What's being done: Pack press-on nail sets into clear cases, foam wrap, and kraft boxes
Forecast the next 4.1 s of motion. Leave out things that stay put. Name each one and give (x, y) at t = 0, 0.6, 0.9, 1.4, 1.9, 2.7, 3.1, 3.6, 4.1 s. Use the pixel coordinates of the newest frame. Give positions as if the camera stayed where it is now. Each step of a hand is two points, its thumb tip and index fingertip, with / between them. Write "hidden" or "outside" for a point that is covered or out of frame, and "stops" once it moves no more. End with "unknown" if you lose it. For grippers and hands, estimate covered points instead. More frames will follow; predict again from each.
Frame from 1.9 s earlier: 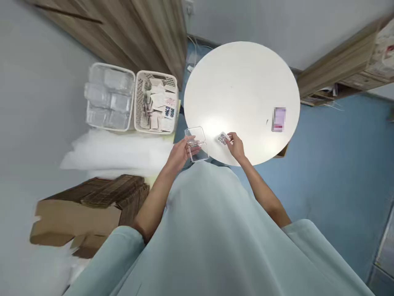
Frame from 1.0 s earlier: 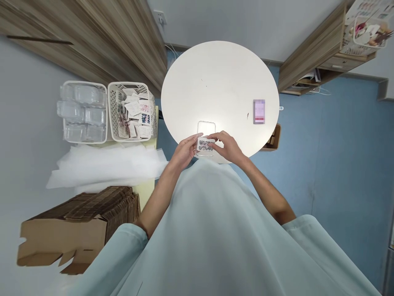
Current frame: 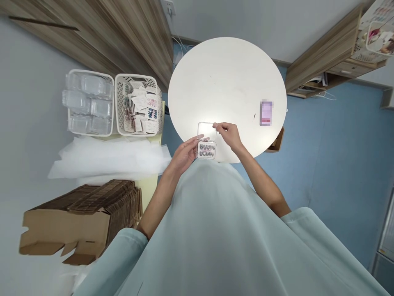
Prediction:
clear plastic hinged case: (207, 141) (204, 143) (206, 140) (205, 139) (197, 140) (195, 140) (192, 141) stops
press-on nail set card: (207, 150) (204, 145) (206, 141) (205, 140) (197, 140) (195, 140) (192, 141) stops
left hand: (200, 139)/(204, 136) (193, 130)/(200, 131) (199, 134)/(202, 129) (196, 138)/(193, 130) (190, 144)/(188, 139) (188, 144)/(188, 141) (167, 155)/(169, 150) (121, 169)/(113, 166) (125, 167)/(126, 163)
right hand: (213, 121)/(213, 130) (212, 142)/(211, 137) (212, 150)/(217, 145) (209, 145)/(211, 150) (199, 145)/(202, 150) (197, 144)/(199, 148) (189, 146)/(191, 146) (132, 161)/(135, 160) (128, 166)/(132, 165)

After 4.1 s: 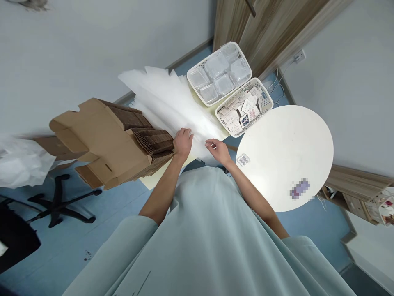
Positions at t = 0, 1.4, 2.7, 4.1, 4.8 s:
clear plastic hinged case: (244, 160) (244, 160) hidden (249, 164) (256, 175)
press-on nail set card: (244, 160) (244, 160) hidden (251, 165) (259, 177)
white foam wrap sheet: (172, 107) (271, 175) (263, 167) (264, 162) (268, 172)
left hand: (192, 135)/(192, 131) (268, 177)/(268, 169) (249, 162)/(248, 161) (244, 167)/(252, 159) (250, 177)/(259, 172)
right hand: (205, 144)/(204, 143) (282, 187)/(275, 186) (265, 182)/(264, 180) (264, 174)/(267, 176) (266, 186)/(269, 188)

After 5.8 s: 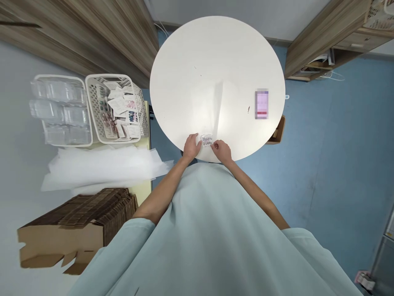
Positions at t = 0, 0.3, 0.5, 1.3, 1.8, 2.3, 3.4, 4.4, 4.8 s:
white foam wrap sheet: (207, 122) (202, 121) (202, 122) (202, 121) (202, 121) (204, 123) (198, 123) (199, 117) (201, 131)
left hand: (201, 141)/(199, 134) (198, 140)/(198, 141) (202, 143)/(201, 143) (198, 143)/(199, 145) (198, 142)/(200, 136) (205, 155)/(208, 140) (201, 148)/(202, 141) (198, 138)/(203, 131) (205, 154)/(204, 144)
right hand: (212, 145)/(212, 147) (202, 148)/(203, 150) (203, 148)/(203, 151) (209, 140)/(211, 142) (208, 140)/(211, 142) (208, 140)/(210, 145) (212, 143)/(208, 139) (206, 136)/(201, 132) (207, 152)/(203, 144)

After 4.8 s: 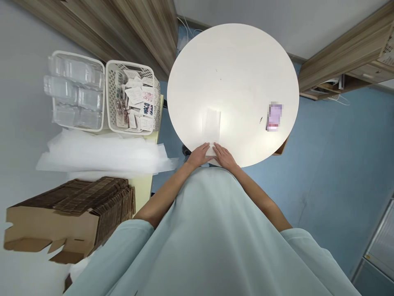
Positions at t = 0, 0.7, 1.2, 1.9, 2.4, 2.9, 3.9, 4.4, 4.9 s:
white foam wrap sheet: (212, 133) (210, 131) (210, 127) (210, 143) (211, 138) (209, 137) (196, 135) (190, 136) (190, 137)
left hand: (212, 156)/(212, 146) (206, 142)/(203, 144) (205, 140)/(211, 132) (205, 158)/(209, 149) (207, 145)/(208, 143) (206, 138)/(203, 136) (189, 140)/(187, 135) (175, 147)/(179, 138) (172, 168)/(170, 160)
right hand: (214, 155)/(212, 146) (215, 139)/(217, 140) (214, 139)/(209, 132) (212, 158)/(211, 149) (214, 144)/(214, 142) (215, 136)/(211, 128) (198, 140)/(200, 140) (200, 145)/(199, 141) (207, 151)/(203, 147)

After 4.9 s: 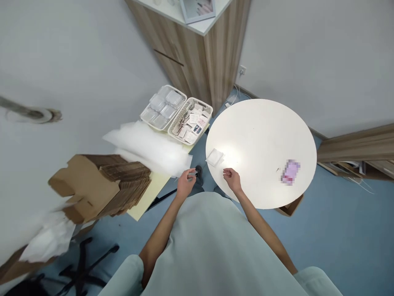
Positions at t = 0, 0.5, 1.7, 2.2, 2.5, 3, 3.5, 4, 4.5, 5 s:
kraft cardboard mailer box: (85, 187) (85, 187) (89, 189) (90, 193) (47, 211) (119, 175) (238, 162) (241, 166) stops
left hand: (194, 177)/(195, 170) (165, 193)/(165, 184) (107, 200)/(115, 197) (97, 208)/(108, 201) (16, 234)/(30, 217) (108, 213)/(118, 210) (227, 179)/(237, 179) (229, 182)/(237, 181) (222, 178)/(226, 176) (221, 174)/(225, 163)
right hand: (226, 175)/(224, 171) (212, 181)/(209, 175) (117, 205)/(116, 200) (127, 208)/(126, 203) (113, 210)/(113, 202) (139, 197)/(157, 195) (256, 180)/(253, 184) (254, 185)/(253, 186) (248, 169)/(250, 163) (235, 189)/(245, 171)

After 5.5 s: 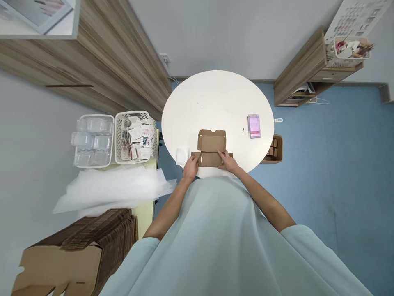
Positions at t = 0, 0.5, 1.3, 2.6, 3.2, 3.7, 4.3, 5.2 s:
white foam wrap sheet: (182, 156) (182, 156) (182, 156) (182, 156) (182, 156) (182, 156) (183, 155) (214, 160)
left hand: (197, 164)/(200, 156) (199, 163)/(199, 162) (204, 161)/(202, 162) (202, 163)/(202, 164) (203, 163)/(202, 165) (205, 163)/(203, 164) (185, 158)/(175, 155) (214, 160)/(211, 161)
right hand: (219, 167)/(217, 150) (221, 167)/(217, 150) (219, 168)/(217, 150) (230, 160)/(230, 162) (227, 159)/(226, 162) (226, 157)/(227, 159) (229, 157)/(229, 159) (218, 158)/(221, 158)

